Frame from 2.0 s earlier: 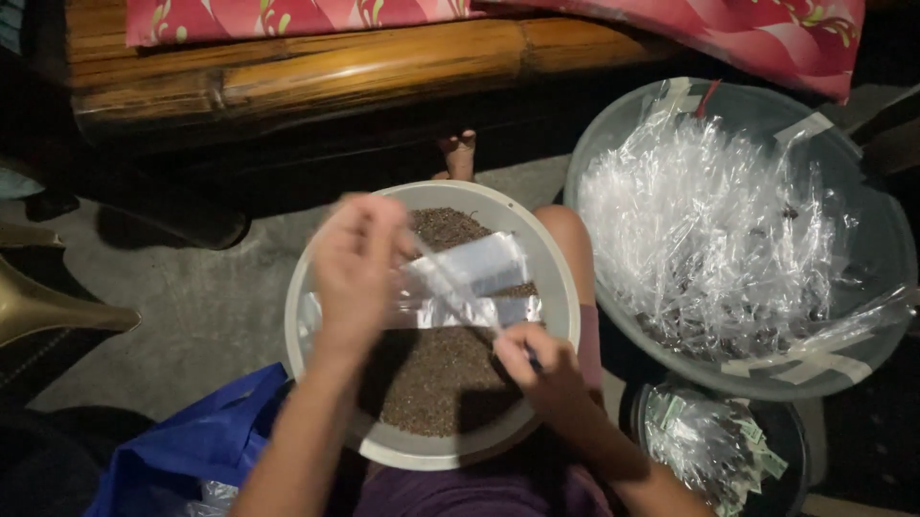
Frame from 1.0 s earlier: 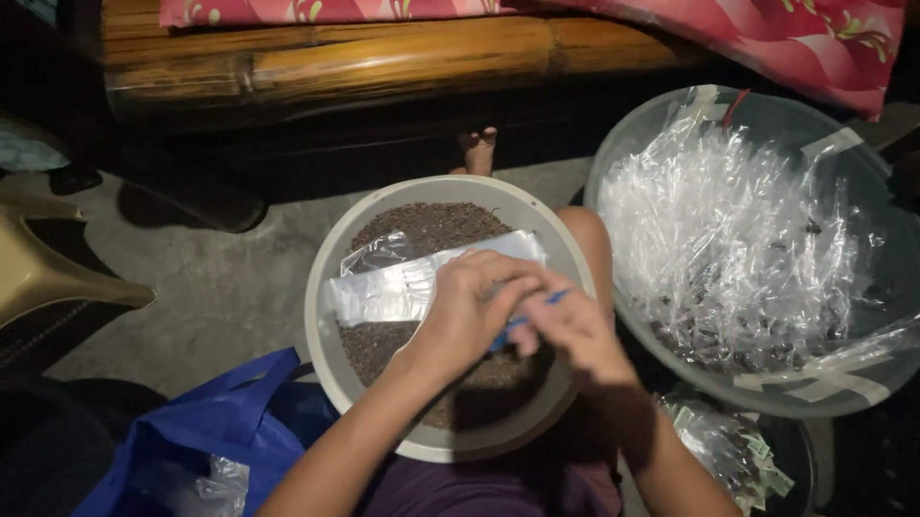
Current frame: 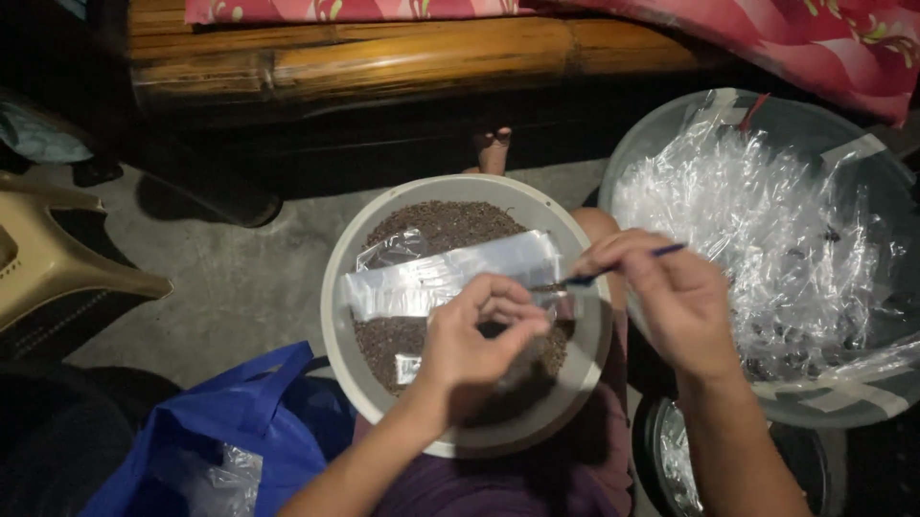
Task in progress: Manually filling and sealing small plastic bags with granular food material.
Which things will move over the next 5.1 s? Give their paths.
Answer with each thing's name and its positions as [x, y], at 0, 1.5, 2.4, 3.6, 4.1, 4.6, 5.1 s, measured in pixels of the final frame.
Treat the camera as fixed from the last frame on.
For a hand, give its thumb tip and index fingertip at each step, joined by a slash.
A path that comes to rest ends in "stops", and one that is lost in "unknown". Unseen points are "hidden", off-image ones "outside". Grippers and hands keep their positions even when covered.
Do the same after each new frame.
small blue plastic spoon: [611, 267] [578, 286] [555, 330] hidden [547, 300] [567, 289] [590, 277]
small clear plastic bag: [515, 352] [519, 302] [514, 341] [747, 266] hidden hidden hidden
small clear plastic bag: hidden hidden hidden [504, 306] [508, 301] [470, 362] [509, 337]
left hand: [546, 332]/[531, 296] [534, 296]/[549, 294] [515, 304]/[530, 305] [568, 310]/[567, 313] [552, 293]/[559, 283] [494, 346]/[466, 331] [555, 308]/[529, 270]
right hand: [614, 270]/[594, 266] [547, 280]/[549, 284] [531, 317]/[517, 329] [732, 267]/[745, 275] [534, 302]/[520, 291] [510, 304]/[500, 321] [578, 288]/[568, 279]

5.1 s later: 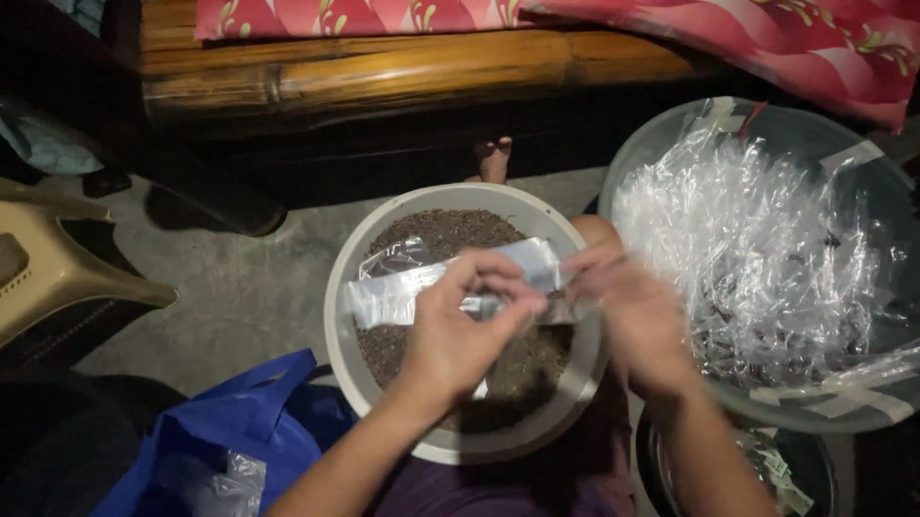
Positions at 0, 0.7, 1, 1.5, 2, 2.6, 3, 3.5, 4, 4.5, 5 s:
small blue plastic spoon: [582, 279] [565, 303] [558, 312] [548, 327] [582, 311] hidden hidden hidden [536, 303] [594, 290] [664, 275]
small clear plastic bag: [503, 337] [520, 296] [507, 322] [508, 309] [537, 327] [612, 264] [723, 266] hidden hidden hidden hidden
small clear plastic bag: hidden hidden hidden hidden hidden hidden [525, 308] [495, 313] [484, 388] [509, 320] [562, 293]
left hand: [547, 308]/[522, 272] [495, 274]/[495, 278] [514, 309]/[514, 288] [515, 302]/[523, 284] [542, 341]/[540, 312] [545, 235]/[545, 232] [562, 317]/[561, 309] [510, 301]/[500, 289] [512, 372]/[494, 361] [556, 300]/[520, 269] [516, 302]/[519, 316]
right hand: [571, 290]/[561, 282] [570, 315]/[548, 320] [520, 349]/[516, 323] [512, 324]/[516, 318] [546, 306]/[546, 312] [654, 296]/[650, 299] [722, 278]/[701, 282] [488, 318]/[482, 328] [545, 278]/[531, 298] [516, 342]/[507, 319] [614, 261]/[611, 275]

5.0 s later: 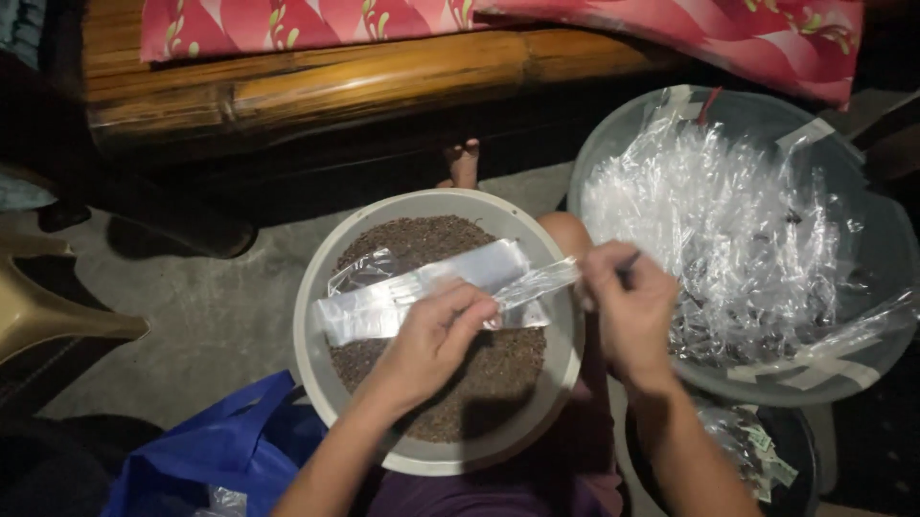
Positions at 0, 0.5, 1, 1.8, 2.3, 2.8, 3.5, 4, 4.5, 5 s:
small blue plastic spoon: [627, 264] [590, 284] [560, 299] [564, 327] hidden hidden hidden [517, 296] [554, 305] [595, 315]
small clear plastic bag: [529, 289] [511, 322] [509, 314] [516, 323] [525, 269] [689, 251] hidden hidden hidden hidden
small clear plastic bag: hidden hidden hidden hidden hidden [505, 310] [437, 318] [455, 403] [464, 325] [494, 296]
left hand: [484, 301]/[488, 315] [499, 317]/[516, 311] [503, 318]/[501, 305] [509, 302]/[509, 312] [462, 193]/[468, 205] [537, 310]/[540, 306] [428, 324]/[406, 311] [483, 383]/[469, 368] [488, 314]/[461, 290] [460, 289]/[461, 294]
right hand: [578, 254]/[577, 267] [524, 285]/[510, 286] [517, 304]/[515, 298] [528, 307]/[519, 309] [570, 316]/[567, 313] [687, 263]/[664, 265] [459, 330]/[452, 334] [518, 280]/[503, 301] [465, 362]/[457, 353] [564, 305]/[539, 313]

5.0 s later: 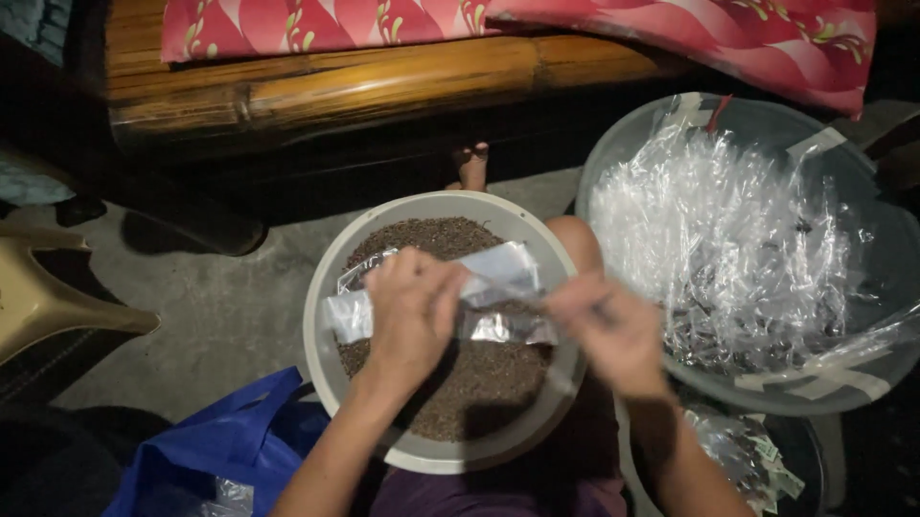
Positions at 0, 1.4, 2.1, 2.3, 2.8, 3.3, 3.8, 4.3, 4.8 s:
small blue plastic spoon: [604, 312] [553, 324] [528, 316] [520, 313] [502, 308] [469, 317] [567, 266] hidden hidden
small clear plastic bag: [503, 292] [510, 326] [704, 257] hidden hidden hidden hidden hidden hidden
small clear plastic bag: hidden hidden [482, 318] [503, 313] [472, 313] [427, 375] [470, 369] [487, 326] [473, 334]
left hand: [470, 284]/[471, 289] [513, 309]/[512, 310] [545, 328]/[548, 327] [538, 321]/[541, 318] [505, 295]/[511, 288] [433, 342]/[379, 327] [499, 340]/[478, 306] [539, 335]/[511, 275] [476, 285]/[484, 281]
right hand: [573, 301]/[548, 309] [526, 305]/[514, 294] [684, 257]/[697, 252] [688, 260]/[665, 261] [479, 319]/[466, 290] [460, 329]/[456, 345] [558, 276]/[535, 276] [495, 331]/[487, 314] [481, 377]/[473, 366]

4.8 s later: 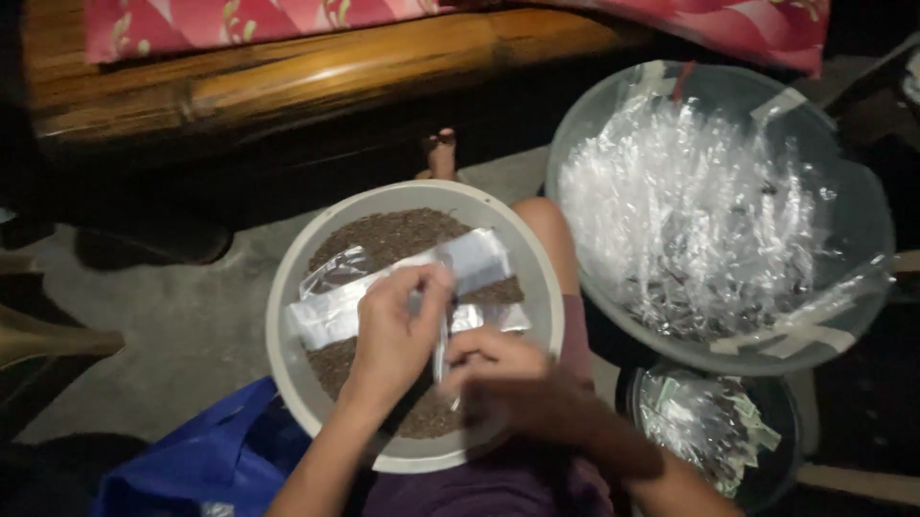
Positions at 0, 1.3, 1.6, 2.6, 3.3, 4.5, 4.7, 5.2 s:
small blue plastic spoon: hidden [532, 342] [503, 343] [428, 345] hidden [524, 280] [510, 317] [522, 321]
small clear plastic bag: [443, 333] [448, 274] [662, 232] hidden hidden hidden hidden hidden
small clear plastic bag: hidden hidden [454, 312] [391, 357] [420, 327] [478, 316] [457, 316] [475, 330]
left hand: [442, 283]/[451, 277] [377, 203]/[377, 205] [518, 316]/[527, 307] [367, 339]/[311, 324] [454, 318]/[428, 284] [468, 317]/[485, 308] [470, 314]/[463, 298] [464, 296]/[467, 298]
right hand: [454, 376]/[447, 366] [511, 335]/[513, 332] [641, 238]/[654, 236] [426, 351]/[436, 363] [481, 326]/[457, 302] [491, 281]/[504, 284] [478, 319]/[481, 318] [492, 308]/[487, 309]

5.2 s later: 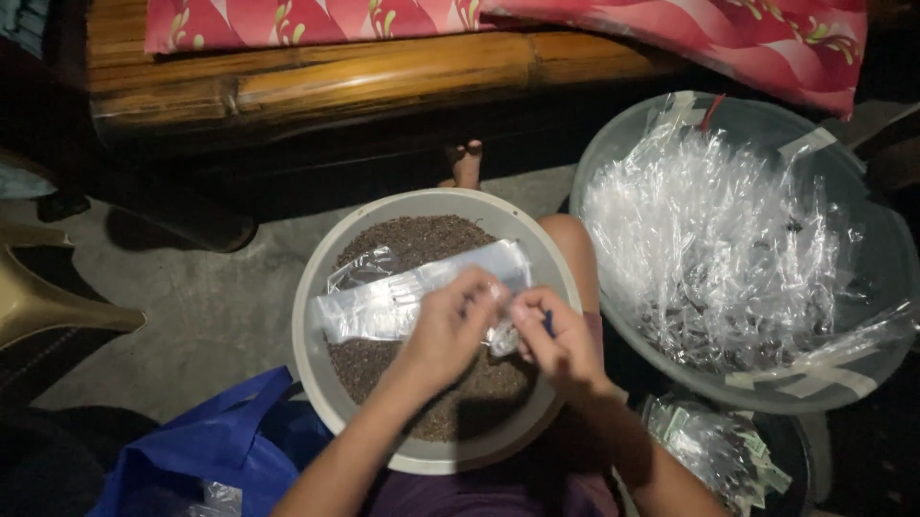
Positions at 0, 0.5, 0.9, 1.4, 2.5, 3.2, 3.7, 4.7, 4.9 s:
small blue plastic spoon: [548, 323] [598, 306] [636, 293] [595, 294] hidden hidden [598, 271] [539, 323] [552, 333]
small clear plastic bag: [502, 327] [671, 258] hidden hidden hidden hidden hidden hidden hidden
small clear plastic bag: hidden hidden [509, 322] [496, 321] [383, 355] [461, 350] [521, 294] [486, 320] [496, 344]
left hand: [495, 292]/[498, 295] [532, 301]/[533, 303] [530, 319]/[530, 313] [548, 346]/[545, 341] [409, 326]/[376, 310] [482, 324]/[469, 299] [512, 321]/[508, 313] [486, 325]/[489, 307] [495, 327]/[489, 316]
right hand: [519, 307]/[512, 309] [654, 262]/[655, 266] [650, 267]/[613, 279] [601, 283]/[587, 275] [441, 345]/[447, 359] [531, 296]/[511, 276] [542, 275]/[533, 269] [499, 336]/[499, 322] [529, 331]/[516, 349]

